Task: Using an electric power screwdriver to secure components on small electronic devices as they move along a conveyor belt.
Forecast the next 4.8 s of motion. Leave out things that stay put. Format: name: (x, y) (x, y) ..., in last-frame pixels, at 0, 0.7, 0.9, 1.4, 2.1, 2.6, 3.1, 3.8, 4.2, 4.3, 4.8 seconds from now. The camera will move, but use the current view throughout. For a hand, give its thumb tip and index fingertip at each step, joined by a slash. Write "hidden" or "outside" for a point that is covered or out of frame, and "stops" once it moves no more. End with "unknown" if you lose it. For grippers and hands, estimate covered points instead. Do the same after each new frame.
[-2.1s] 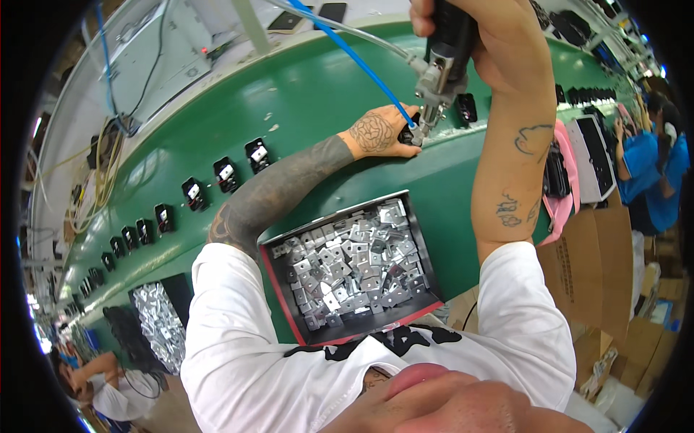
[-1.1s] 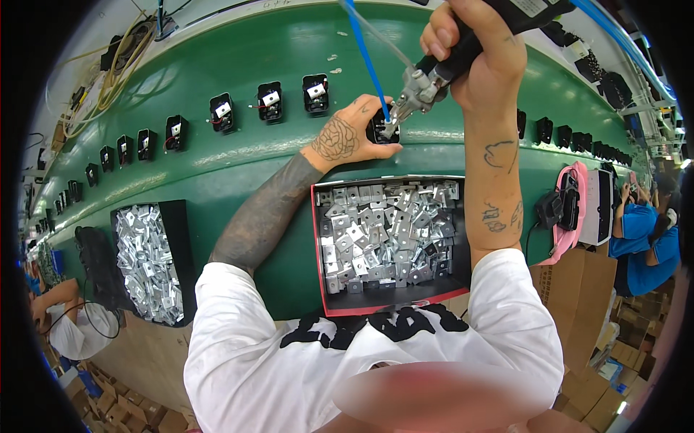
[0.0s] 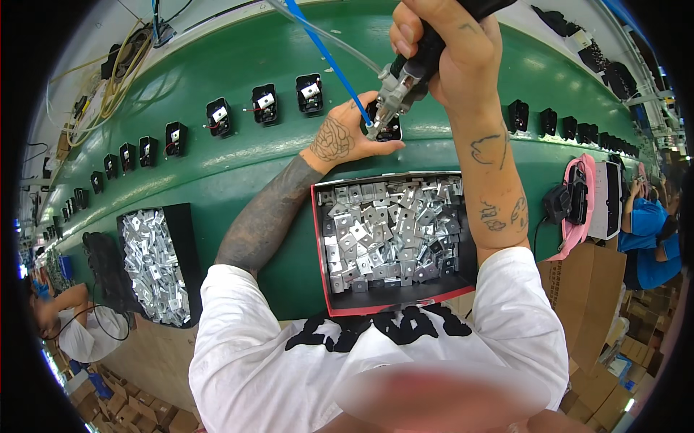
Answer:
black electric screwdriver: (424, 54) (486, 50) (480, 52) (462, 54) (451, 57) (450, 57) (481, 59) (455, 76) (423, 51) (422, 50) (427, 49)
black plastic device housing: (383, 121) (373, 106) (375, 103) (376, 106) (377, 106) (378, 106) (363, 111) (375, 103) stops
small silver metal bracket: hidden hidden hidden hidden hidden hidden hidden hidden hidden (400, 199) (351, 102)
left hand: (399, 146)/(387, 96) (387, 126)/(384, 87) (386, 128)/(383, 86) (392, 132)/(379, 84) (392, 131)/(377, 85) (393, 133)/(375, 86) (363, 123)/(362, 80) (378, 205)/(381, 200) (377, 204)/(378, 201) (375, 198)/(379, 194) (348, 104)/(342, 99)
right hand: (396, 0)/(388, 8) outside outside outside outside outside outside outside (402, 19)/(408, 29) (400, 9)/(408, 20) (413, 13)/(416, 25)

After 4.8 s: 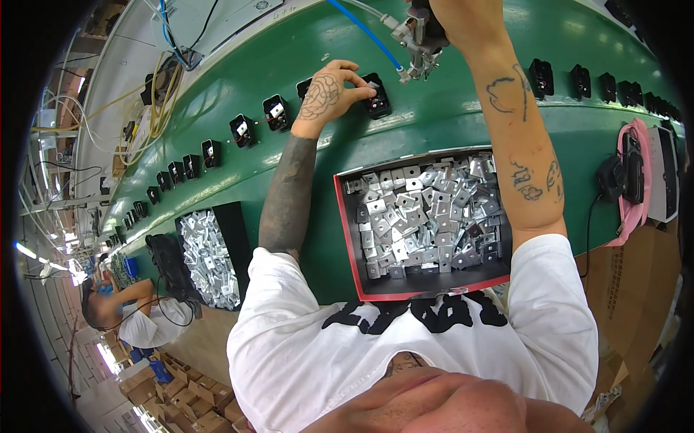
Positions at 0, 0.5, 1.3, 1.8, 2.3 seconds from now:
black electric screwdriver: (426, 19) (434, 12) outside outside outside
left hand: (371, 90)/(365, 87) (369, 87)/(359, 78) (415, 142)/(413, 138) (410, 131)/(406, 129) (408, 130)/(403, 128)

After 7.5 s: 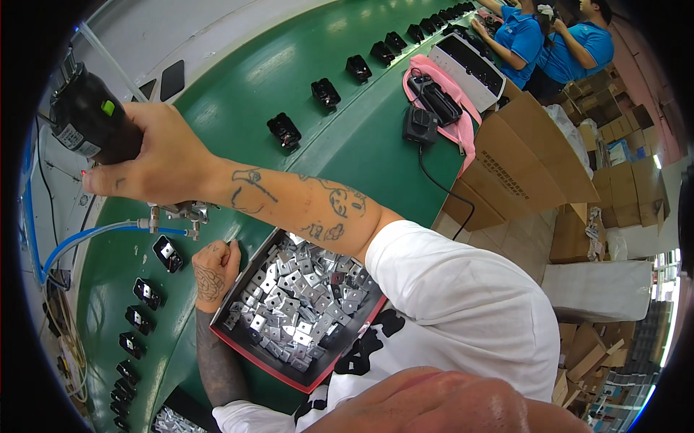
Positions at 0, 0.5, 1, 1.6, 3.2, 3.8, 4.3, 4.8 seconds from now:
black electric screwdriver: hidden (111, 133) (110, 133) (110, 134) (111, 132) (214, 119) (227, 119) (168, 211)
black plastic device housing: (283, 131) (283, 131) (283, 131) (283, 131) (283, 131) (283, 131) (263, 156) (186, 270)

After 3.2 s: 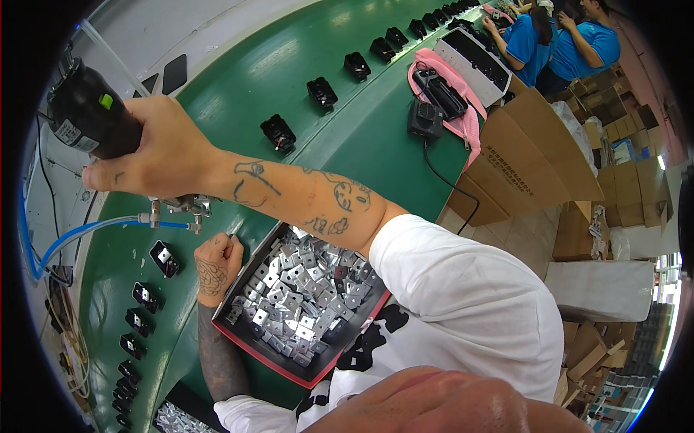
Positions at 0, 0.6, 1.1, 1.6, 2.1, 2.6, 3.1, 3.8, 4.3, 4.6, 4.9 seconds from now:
black electric screwdriver: (110, 129) (214, 113) (227, 114) (168, 207) (157, 232) (161, 221) (156, 200) (155, 241) stops
black plastic device housing: (278, 134) (278, 134) (280, 138) (207, 228) (207, 234) (203, 235) (205, 231) (214, 232) (211, 235) stops
right hand: (98, 186)/(117, 163) (153, 101)/(164, 101) (149, 29)/(177, 60) (70, 161)/(89, 174) (86, 196)/(96, 204) (107, 186)/(114, 193) (75, 162)/(83, 163) (80, 192)/(88, 198) (87, 198)/(96, 206) stops

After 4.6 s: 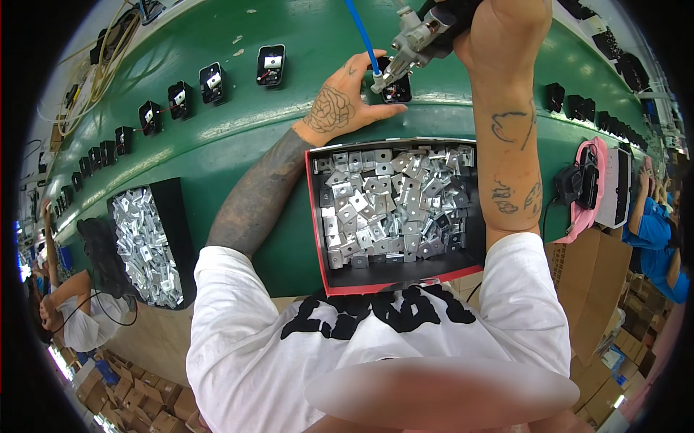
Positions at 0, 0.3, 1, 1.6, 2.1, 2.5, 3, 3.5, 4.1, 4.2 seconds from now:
black electric screwdriver: (447, 22) (437, 25) (459, 39) (481, 11) outside outside outside outside outside outside
black plastic device housing: (394, 81) (394, 83) (363, 67) stops
small silver metal bracket: hidden hidden hidden hidden hidden hidden hidden (340, 61) (326, 55) (318, 49)
left hand: (400, 109)/(387, 55) (398, 108)/(385, 56) (357, 155)/(362, 151) (357, 171)/(354, 166) (358, 175)/(355, 169) (353, 114)/(367, 110) (332, 41)/(329, 33) (339, 59)/(338, 56) (316, 57)/(319, 39) (312, 53)/(316, 34)

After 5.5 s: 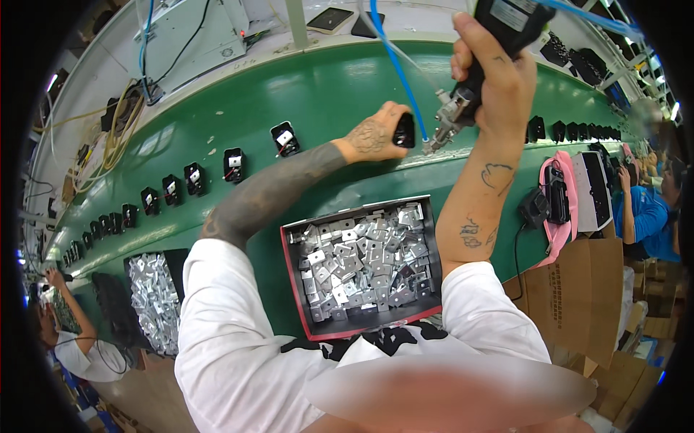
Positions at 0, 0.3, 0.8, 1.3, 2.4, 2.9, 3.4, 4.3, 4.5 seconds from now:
black electric screwdriver: (483, 67) (403, 80) (371, 104) (369, 105) (361, 93) (353, 101) (351, 101) (405, 64) (408, 68)
black plastic device housing: (403, 130) (333, 158) (332, 161) (330, 161) (338, 160) (341, 160) (339, 158) (304, 151) (304, 151)
left hand: (405, 151)/(410, 113) (349, 182)/(340, 141) (350, 182)/(333, 140) (352, 181)/(332, 139) (355, 179)/(336, 137) (356, 182)/(338, 139) (353, 180)/(335, 139) (365, 251)/(362, 249) (371, 234)/(366, 231)
right hand: (461, 22)/(458, 34) (387, 21)/(382, 41) (354, 49)/(341, 48) (354, 53)/(344, 53) (365, 32)/(355, 37) (332, 54)/(320, 54) (347, 44)/(338, 43) (388, 34)/(381, 32) (393, 39)/(385, 39)

